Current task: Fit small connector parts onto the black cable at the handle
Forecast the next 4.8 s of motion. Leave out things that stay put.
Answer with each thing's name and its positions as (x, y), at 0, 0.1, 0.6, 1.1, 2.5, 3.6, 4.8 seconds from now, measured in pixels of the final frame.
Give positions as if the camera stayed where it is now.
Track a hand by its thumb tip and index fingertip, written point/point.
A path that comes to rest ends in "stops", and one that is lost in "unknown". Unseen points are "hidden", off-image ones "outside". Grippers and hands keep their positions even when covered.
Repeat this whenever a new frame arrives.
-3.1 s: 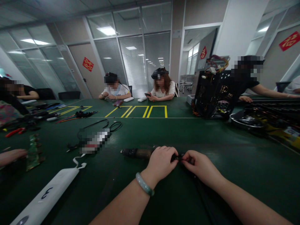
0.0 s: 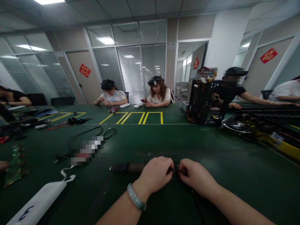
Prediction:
right hand: (183, 174)/(182, 174) (183, 174)/(182, 174) (181, 174)/(181, 174) (180, 174)/(179, 175) (180, 173)/(180, 175) (179, 172)/(179, 173) (178, 169)/(179, 172)

